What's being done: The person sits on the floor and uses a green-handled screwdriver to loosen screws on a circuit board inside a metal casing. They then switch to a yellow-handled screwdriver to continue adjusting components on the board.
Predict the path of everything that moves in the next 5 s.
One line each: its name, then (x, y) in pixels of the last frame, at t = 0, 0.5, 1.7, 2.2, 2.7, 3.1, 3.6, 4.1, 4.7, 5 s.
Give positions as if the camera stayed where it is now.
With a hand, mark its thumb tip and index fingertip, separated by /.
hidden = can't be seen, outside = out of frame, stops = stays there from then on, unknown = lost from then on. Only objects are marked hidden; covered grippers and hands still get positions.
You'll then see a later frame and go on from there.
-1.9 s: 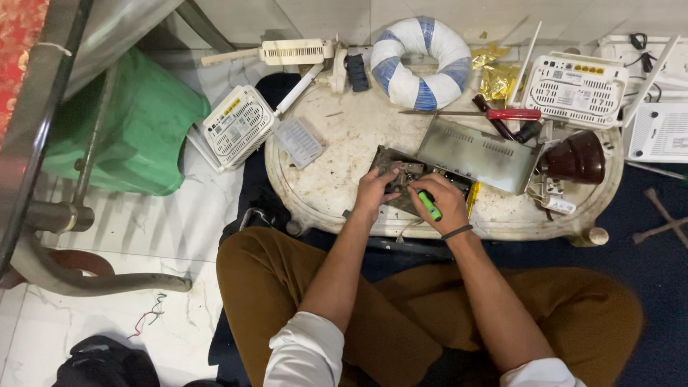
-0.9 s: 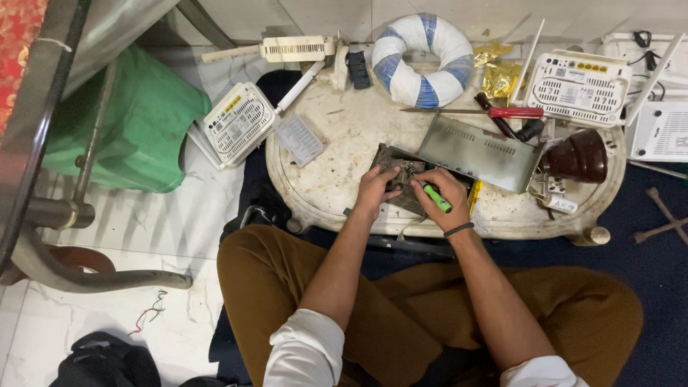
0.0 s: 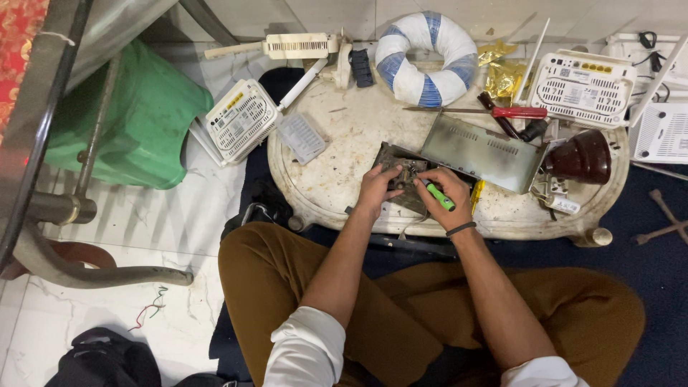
green-handled screwdriver: (434, 192) (435, 192) (440, 190) (457, 181) (453, 182) (451, 183) (453, 183) (458, 181) (452, 181) (452, 181)
right hand: (417, 181)/(421, 175) (417, 183)/(420, 176) (421, 179)/(426, 173) (436, 170)/(439, 171) (433, 171)/(436, 172) (431, 173)/(435, 172) (431, 175)/(434, 173) (438, 169)/(440, 169) (431, 172)/(434, 171) (430, 173)/(433, 171)

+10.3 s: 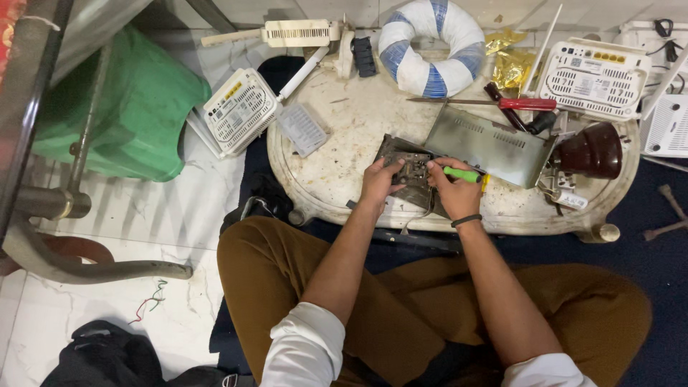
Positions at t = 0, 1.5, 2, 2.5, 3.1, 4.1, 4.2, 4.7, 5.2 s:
green-handled screwdriver: (453, 172) (461, 170) (457, 170) (456, 171) (453, 173) (452, 172) (447, 174) (446, 177) (432, 184)
right hand: (431, 164)/(434, 164) (437, 162)/(441, 162) (434, 163)/(439, 162) (434, 165)/(438, 164) (432, 164)/(437, 163) (430, 164)/(433, 162) (426, 166)/(429, 163) (424, 168)/(429, 162) (417, 176)/(419, 167)

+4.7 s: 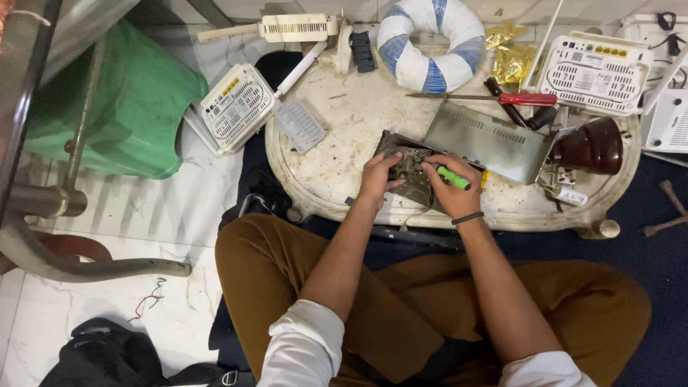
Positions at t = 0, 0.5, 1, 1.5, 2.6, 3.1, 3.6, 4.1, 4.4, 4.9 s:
green-handled screwdriver: (447, 174) (433, 181) (434, 180) (434, 180) (434, 181) (438, 180) (442, 178) (437, 180) (446, 173) (472, 161)
right hand: (426, 165)/(431, 159) (418, 173)/(420, 164) (418, 172)/(421, 164) (418, 173)/(421, 163) (419, 172)/(423, 163) (423, 170)/(424, 163) (424, 168)/(428, 160) (420, 170)/(424, 162) (424, 166)/(429, 160) (450, 153)/(451, 162)

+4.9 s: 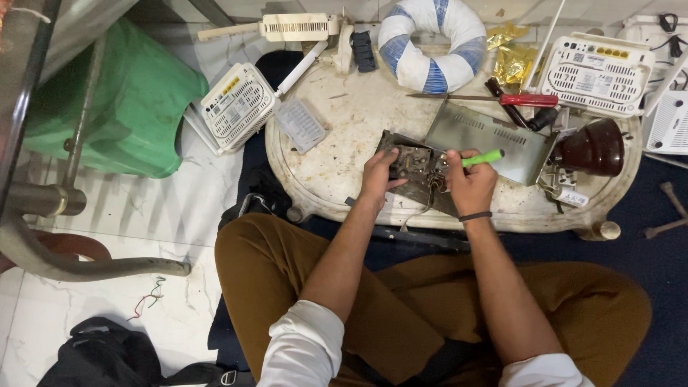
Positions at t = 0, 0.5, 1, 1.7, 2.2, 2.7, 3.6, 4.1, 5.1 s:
green-handled screwdriver: (473, 161) (432, 160) (434, 160) (434, 160) (434, 160) (434, 160) (474, 140) (461, 130) (445, 127)
yellow-handled screwdriver: (484, 186) (484, 186) (483, 183) (483, 179) (482, 180) (477, 171) (484, 160) (472, 158) (445, 178)
right hand: (451, 153)/(452, 163) (432, 169)/(439, 169) (479, 176)/(487, 181) (483, 180)/(496, 185) (474, 179)/(496, 186) (474, 166)/(475, 170) (467, 149)/(464, 151) (456, 153)/(455, 144) (431, 172)/(429, 164)

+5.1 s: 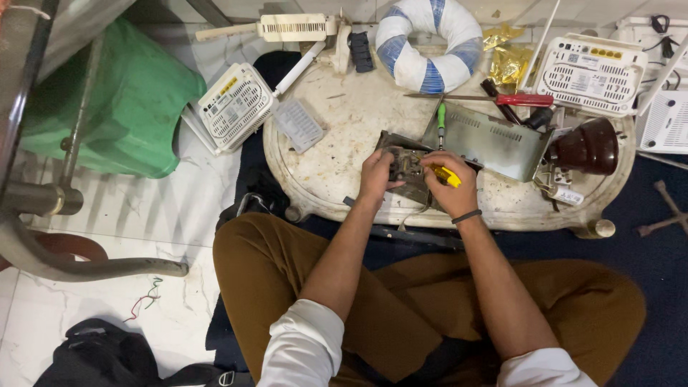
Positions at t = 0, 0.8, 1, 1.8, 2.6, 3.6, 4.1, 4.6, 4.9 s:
yellow-handled screwdriver: (443, 173) (431, 183) (434, 180) (432, 181) (436, 179) (436, 179) (436, 180) (445, 169) (441, 170)

